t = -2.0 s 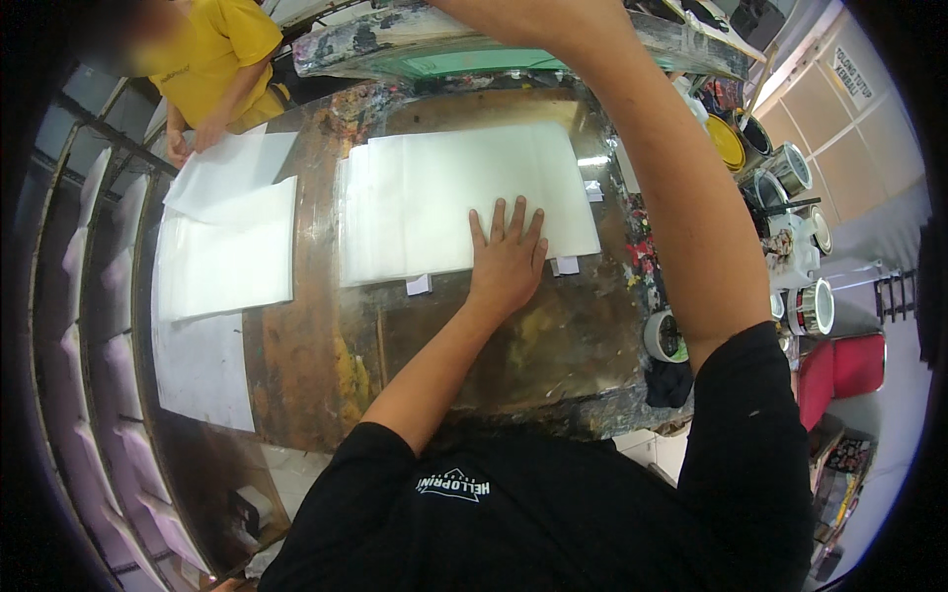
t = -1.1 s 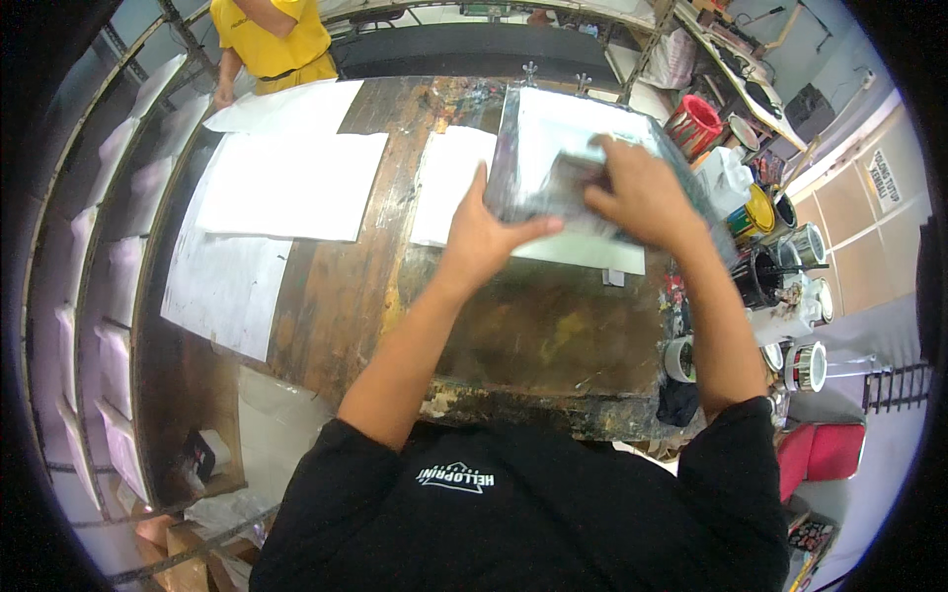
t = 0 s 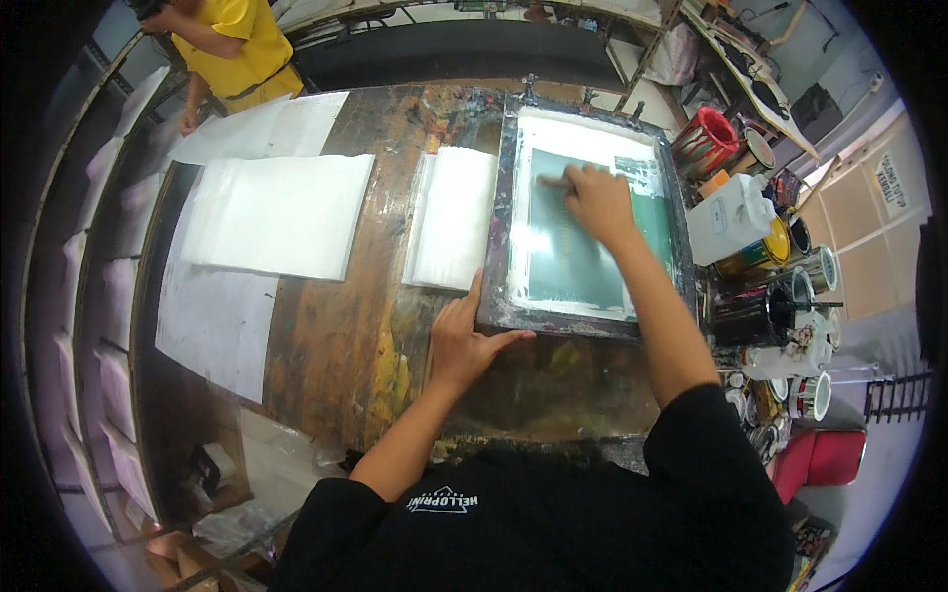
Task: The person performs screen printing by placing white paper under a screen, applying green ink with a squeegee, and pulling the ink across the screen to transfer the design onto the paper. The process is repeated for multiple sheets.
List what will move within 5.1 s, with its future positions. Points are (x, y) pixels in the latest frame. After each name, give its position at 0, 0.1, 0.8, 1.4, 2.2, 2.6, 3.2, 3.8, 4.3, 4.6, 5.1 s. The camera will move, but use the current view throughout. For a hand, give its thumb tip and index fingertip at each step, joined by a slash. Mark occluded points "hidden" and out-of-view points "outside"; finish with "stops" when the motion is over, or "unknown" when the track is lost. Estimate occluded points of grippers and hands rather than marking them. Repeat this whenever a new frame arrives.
screen printing frame with green mesh: (587, 222) (591, 219) (621, 122) (620, 122) (658, 109) (650, 113) (605, 209) (585, 225) (590, 222) (602, 213) (628, 114)
small wooden squeegee: (570, 184) (570, 245) (628, 65) (624, 70) hidden hidden (581, 236) (560, 169) (561, 211) (570, 268) (620, 46)
translucent white sheet: (474, 222) (474, 222) (541, 233) (529, 227) (168, 166) stops
translucent white sheet: hidden hidden hidden hidden (561, 238) (563, 237) (464, 220) (464, 220) (464, 220) (464, 220) (546, 232)
left hand: (525, 338)/(477, 268) (525, 331)/(477, 265) (538, 324)/(481, 263) (448, 227)/(413, 200) (606, 296)/(605, 256) (610, 295)/(609, 257) (549, 305)/(486, 223) (519, 344)/(477, 272) (519, 334)/(475, 266) (536, 292)/(480, 233) (533, 323)/(470, 266)
right hand: (572, 199)/(571, 179) (571, 263)/(578, 239) (604, 60)/(658, 91) (597, 58)/(647, 79) outside/(674, 67) outside/(665, 59) (588, 253)/(592, 216) (567, 184)/(568, 168) (566, 226)/(569, 208) (556, 277)/(594, 249) (600, 34)/(657, 84)

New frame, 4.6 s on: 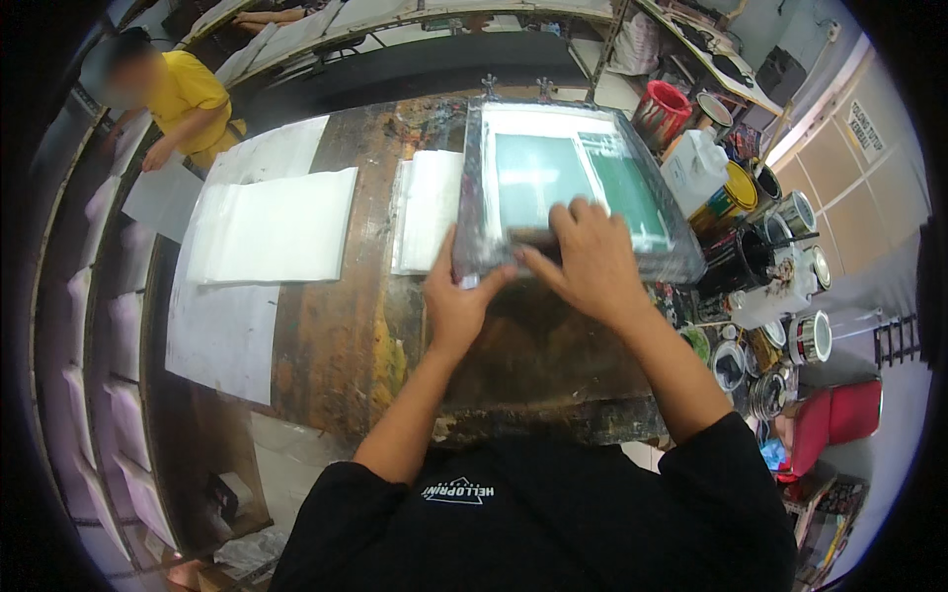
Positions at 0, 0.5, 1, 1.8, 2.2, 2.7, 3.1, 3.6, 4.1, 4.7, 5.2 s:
screen printing frame with green mesh: (566, 185) (565, 88) (576, 86) (569, 91) (581, 100) (582, 93) (583, 96) (564, 202) (557, 207) (559, 196) (568, 130)
small wooden squeegee: (542, 237) (550, 34) (552, 27) hidden hidden hidden hidden (538, 279) (531, 149) (545, 245) (560, 89)
translucent white sheet: (440, 210) (521, 213) (521, 205) (362, 193) (362, 193) (362, 193) (362, 193) (362, 193) (362, 193) (362, 193) hidden
translucent white sheet: hidden hidden hidden (525, 224) (524, 212) (546, 223) (529, 216) (448, 210) stops
left hand: (514, 264)/(460, 219) (521, 301)/(457, 256) (491, 206)/(443, 184) (587, 269)/(578, 234) (580, 240)/(577, 219) (587, 267)/(588, 238) (582, 247)/(567, 214) (509, 310)/(464, 257) (507, 323)/(464, 263) (507, 304)/(462, 254) (516, 275)/(456, 219)
right hand: (531, 246)/(563, 218) (527, 27)/(590, 60) (527, 17)/(586, 61) (515, 2)/(587, 50) (517, 22)/(578, 50) (511, 12)/(578, 48) (519, 12)/(586, 49) (555, 288)/(547, 267) (540, 158)/(537, 148) (549, 255)/(559, 233) (526, 89)/(585, 95)

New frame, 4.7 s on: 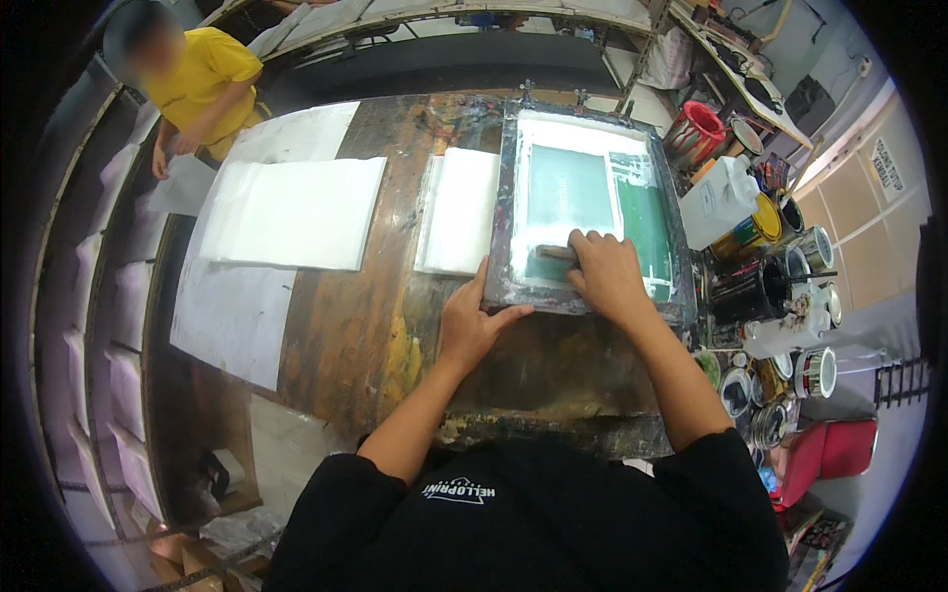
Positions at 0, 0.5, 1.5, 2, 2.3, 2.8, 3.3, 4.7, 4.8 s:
screen printing frame with green mesh: (585, 207) (607, 145) (619, 116) (625, 104) (629, 107) (602, 194) (584, 217) (611, 156) (607, 128)
small wooden squeegee: (567, 255) (602, 103) (588, 55) (583, 124) (579, 161) (571, 211) (555, 266) (610, 115) (597, 76)
translucent white sheet: (471, 212) (471, 212) (418, 200) (190, 188) stops
translucent white sheet: hidden hidden (561, 224) (562, 231) (565, 231) (471, 213) (471, 213) (471, 213) (542, 222)
left hand: (525, 311)/(484, 257) (537, 283)/(482, 222) (476, 230)/(460, 192) (633, 301)/(631, 267) (633, 305)/(631, 266) (557, 269)/(504, 198) (528, 329)/(484, 264) (556, 285)/(494, 214) (537, 316)/(482, 256)
right hand: (570, 265)/(582, 243) (570, 100)/(625, 111) (573, 43)/(628, 84) (569, 10)/(636, 71) (562, 12)/(629, 74) (571, 225)/(588, 199) (560, 277)/(563, 260) (584, 119)/(621, 128) (584, 72)/(624, 87)

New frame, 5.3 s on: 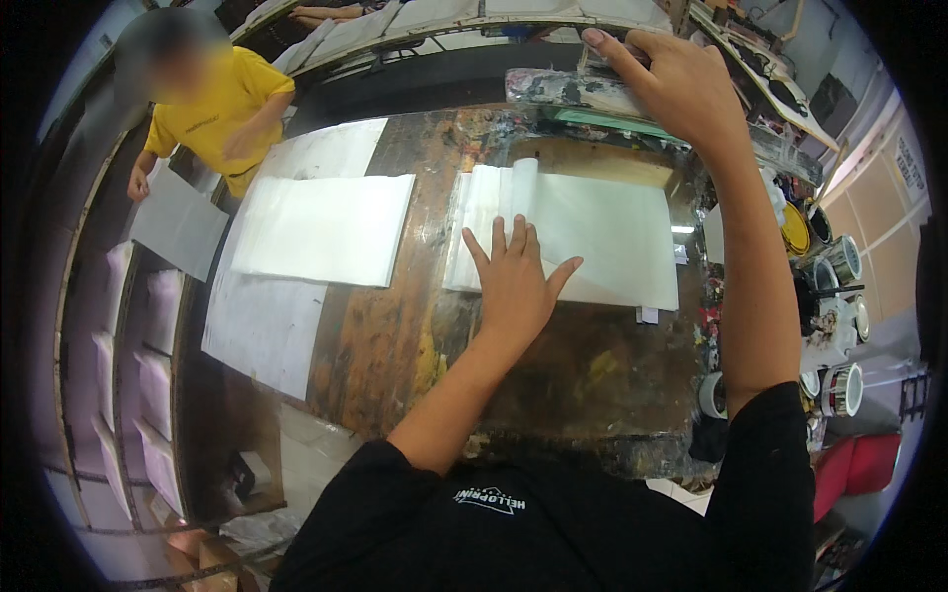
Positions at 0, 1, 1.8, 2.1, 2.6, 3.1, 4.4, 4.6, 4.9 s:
screen printing frame with green mesh: (644, 118) (642, 114) (626, 206) (611, 228) (602, 227) (611, 225) (634, 126) (645, 129) (641, 120)
small wooden squeegee: (616, 53) hidden (601, 213) (588, 314) (585, 157) (595, 268) (625, 75) (617, 69) hidden
translucent white sheet: (581, 237) (201, 218) stops
translucent white sheet: hidden (580, 243) (498, 230) (498, 230) (498, 230) (498, 230) (537, 230) (433, 228) (453, 234)
left hand: (576, 270)/(523, 228) (621, 315)/(626, 273) (577, 283)/(517, 218) (557, 342)/(512, 279) (558, 347)/(512, 276) (556, 335)/(511, 272) (461, 240)/(434, 220) (406, 242)/(374, 220) (623, 298)/(619, 261)
right hand: (595, 50)/(634, 61) (583, 22)/(634, 60) (607, 234)/(617, 207) (599, 327)/(595, 303) (592, 165)/(589, 149) (599, 282)/(606, 262) (589, 67)/(637, 82) (583, 60)/(638, 88) (583, 36)/(644, 81)

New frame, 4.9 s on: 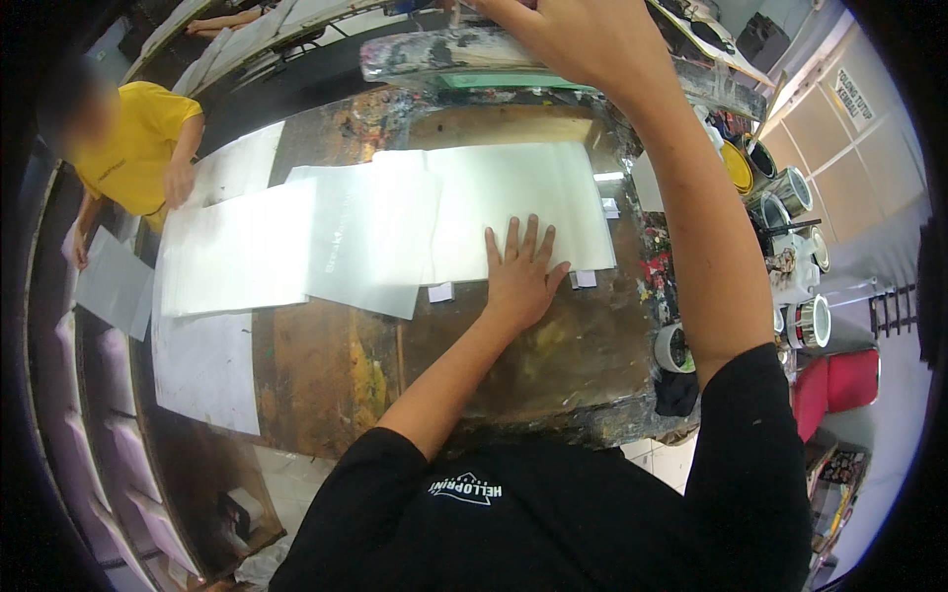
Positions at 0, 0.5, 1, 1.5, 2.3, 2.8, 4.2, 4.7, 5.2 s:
screen printing frame with green mesh: (541, 71) (554, 64) (544, 67) (553, 71) (530, 191) (533, 198) (527, 61) (559, 79) (555, 69)
small wooden squeegee: hidden hidden hidden hidden (512, 270) (493, 136) hidden hidden hidden
translucent white sheet: (511, 210) (512, 203) (518, 212) (503, 210) (409, 215) (409, 215) (495, 207) (371, 212) (388, 194)
translucent white sheet: hidden hidden hidden hidden hidden hidden hidden (536, 214) (517, 209)
left hand: (556, 263)/(545, 225) (552, 252)/(549, 224) (568, 264)/(566, 230) (576, 260)/(572, 225) (493, 315)/(432, 258) (482, 331)/(430, 270) (427, 235)/(422, 242) (376, 228)/(351, 200) (559, 251)/(554, 222)
right hand: outside/(541, 27) outside/(556, 19) outside/(552, 7) outside/(548, 8) (536, 282)/(526, 257) (500, 148)/(498, 133) outside/(544, 26) (455, 1)/(535, 23) outside/(538, 6)

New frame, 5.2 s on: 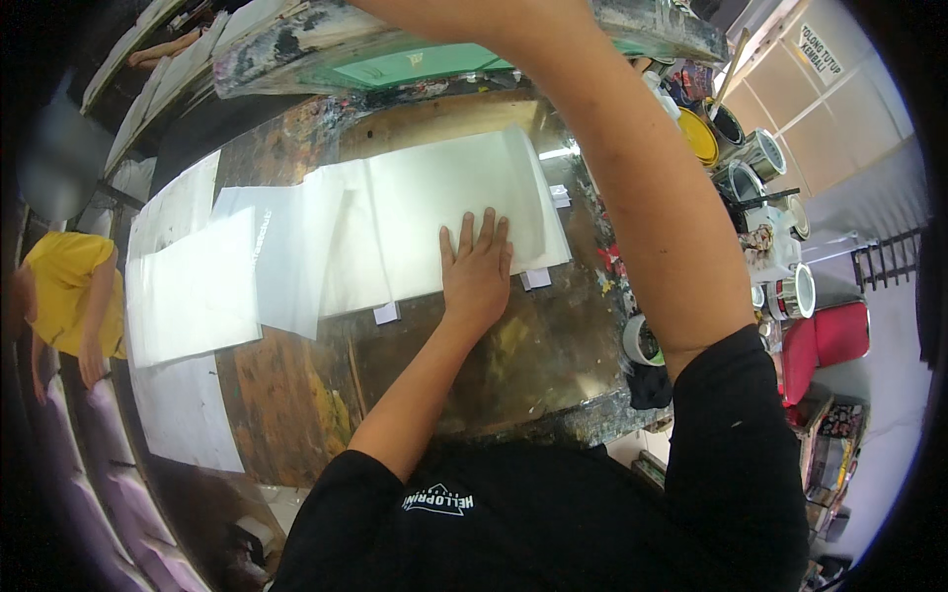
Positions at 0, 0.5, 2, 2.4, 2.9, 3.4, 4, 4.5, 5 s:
screen printing frame with green mesh: (459, 56) (464, 41) (469, 195) (476, 191) (457, 142) (421, 54) (458, 62) (457, 58) (446, 58)
small wooden squeegee: hidden hidden (423, 96) (444, 199) (415, 112) outside outside hidden hidden
translucent white sheet: (452, 215) (458, 207) (345, 234) (345, 234) (345, 234) (441, 216) (426, 211) (264, 306) (264, 306)
left hand: (511, 247)/(503, 216) (529, 254)/(525, 219) (444, 345)/(372, 285) (438, 332)/(370, 281) (382, 226)/(304, 183) (367, 282)/(348, 279) (332, 215)/(325, 218) (496, 258)/(488, 222) (522, 261)/(517, 226)
right hand: outside outside (431, 113)/(427, 100) (453, 214)/(453, 191) (361, 114)/(457, 91) outside/(443, 9) (345, 15)/(444, 10) outside outside

